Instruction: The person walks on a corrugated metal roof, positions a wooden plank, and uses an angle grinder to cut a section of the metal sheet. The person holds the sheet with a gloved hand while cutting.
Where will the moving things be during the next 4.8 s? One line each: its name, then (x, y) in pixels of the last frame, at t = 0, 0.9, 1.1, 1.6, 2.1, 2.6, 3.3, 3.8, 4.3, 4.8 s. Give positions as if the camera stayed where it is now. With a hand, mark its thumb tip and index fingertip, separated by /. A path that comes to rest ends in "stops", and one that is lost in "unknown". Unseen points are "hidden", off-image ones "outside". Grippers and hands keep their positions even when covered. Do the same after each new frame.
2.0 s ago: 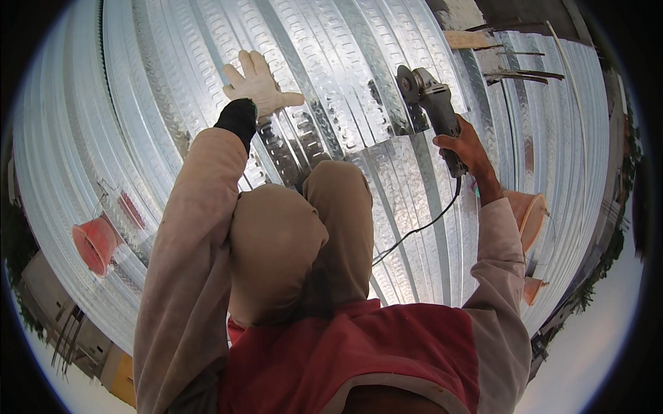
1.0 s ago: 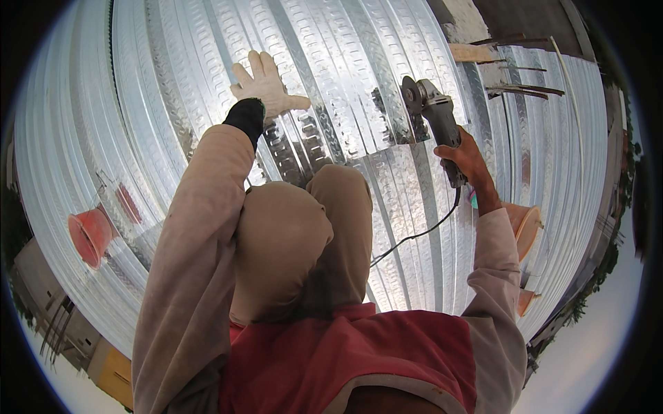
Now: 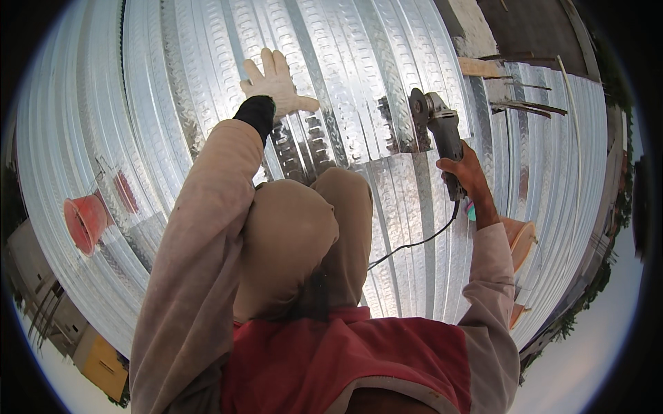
corded angle grinder: (443, 134) (444, 139) (444, 140) (446, 146) (446, 147) (447, 151) (449, 155) (449, 160) (449, 163) (450, 168)
right hand: (438, 162)/(445, 150) (439, 168)/(445, 155) (439, 169)/(446, 155) (440, 175)/(448, 161) (440, 176)/(448, 162) (441, 180)/(448, 167) (443, 185)/(450, 170) (443, 190)/(451, 176) (443, 192)/(452, 176) (445, 197)/(453, 182)

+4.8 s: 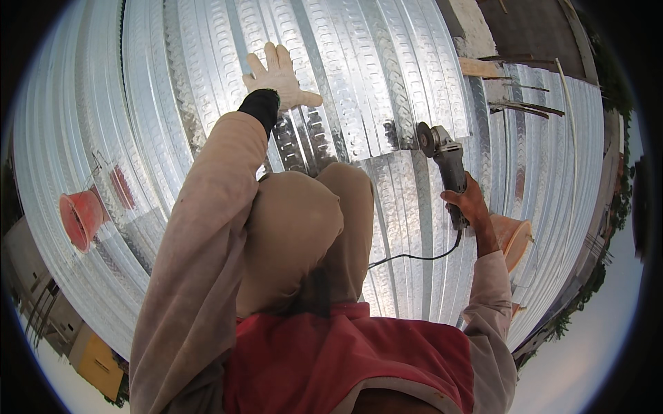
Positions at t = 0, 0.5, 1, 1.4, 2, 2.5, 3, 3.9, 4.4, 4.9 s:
corded angle grinder: (449, 166) (450, 169) (450, 171) (449, 178) (453, 128) (444, 109) (444, 105) (477, 132) (470, 117) (465, 109)
left hand: (314, 101)/(278, 47) (313, 100)/(279, 47) (312, 100)/(278, 46) (318, 102)/(280, 46) (313, 98)/(278, 50) (314, 100)/(279, 48) (319, 102)/(280, 46) (291, 46)/(268, 30) (284, 53)/(265, 41) (286, 52)/(266, 46)
right hand: (443, 194)/(452, 180) (444, 197)/(452, 183) (444, 199)/(453, 185) (444, 208)/(452, 191) (446, 157)/(452, 146) (440, 137)/(446, 130) (438, 131)/(444, 124) (466, 130)/(459, 134) (458, 107)/(452, 116) (455, 99)/(448, 103)

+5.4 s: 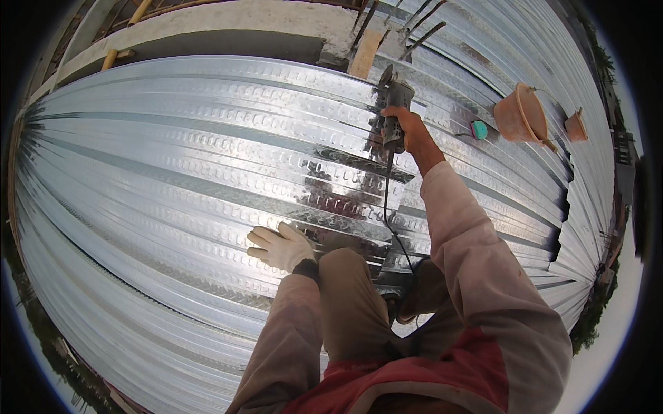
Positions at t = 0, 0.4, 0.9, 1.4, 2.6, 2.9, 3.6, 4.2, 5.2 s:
corded angle grinder: (396, 103) (397, 105) (406, 112) (406, 122) (409, 119) (412, 117) (406, 121) (402, 116) (399, 118)
left hand: (280, 225)/(256, 230) (282, 225)/(257, 230) (253, 207)/(227, 209) (274, 94)/(264, 83) (272, 103)/(262, 92) (274, 102)/(265, 91) (271, 102)/(262, 94) (278, 96)/(267, 87) (277, 99)/(267, 91)
right hand: (383, 111)/(384, 114) (385, 110)/(386, 116) (392, 120)/(394, 124) (392, 135)/(396, 135) (397, 134)/(401, 137) (399, 132)/(406, 136) (392, 134)/(397, 138) (388, 129)/(392, 129) (387, 129)/(394, 133)

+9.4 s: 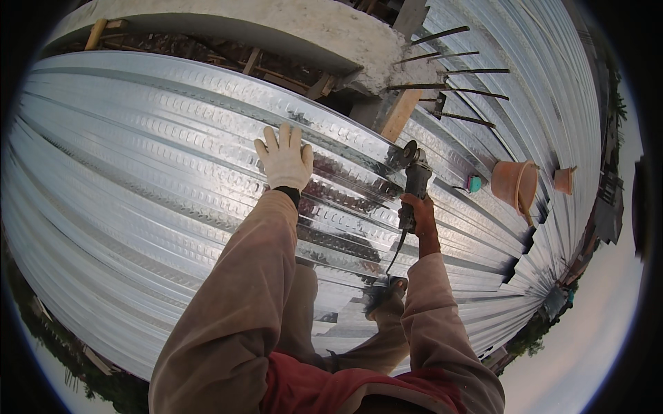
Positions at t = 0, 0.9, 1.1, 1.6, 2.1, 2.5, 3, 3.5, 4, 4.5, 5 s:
corded angle grinder: (416, 182) (418, 180) (418, 180) (418, 181) (416, 185) (416, 185) (416, 184) (427, 195) (412, 191) (412, 186) (413, 185)
right hand: (404, 193)/(408, 193) (406, 194)/(410, 191) (406, 194)/(411, 192) (407, 193)/(410, 195) (405, 198)/(407, 199) (403, 200)/(407, 197) (404, 199)/(408, 196) (413, 207)/(415, 205) (398, 204)/(400, 202) (400, 199)/(402, 199) (400, 197)/(403, 197)

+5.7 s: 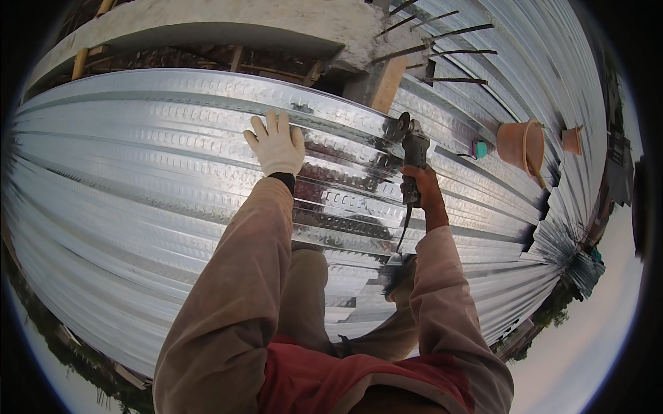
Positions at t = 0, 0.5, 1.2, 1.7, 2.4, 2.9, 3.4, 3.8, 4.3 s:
left hand: (297, 130)/(284, 114) (296, 129)/(284, 113) (297, 129)/(285, 112) (299, 129)/(286, 112) (294, 145)/(290, 127) (306, 360)/(321, 351) (223, 217)/(208, 228) stops

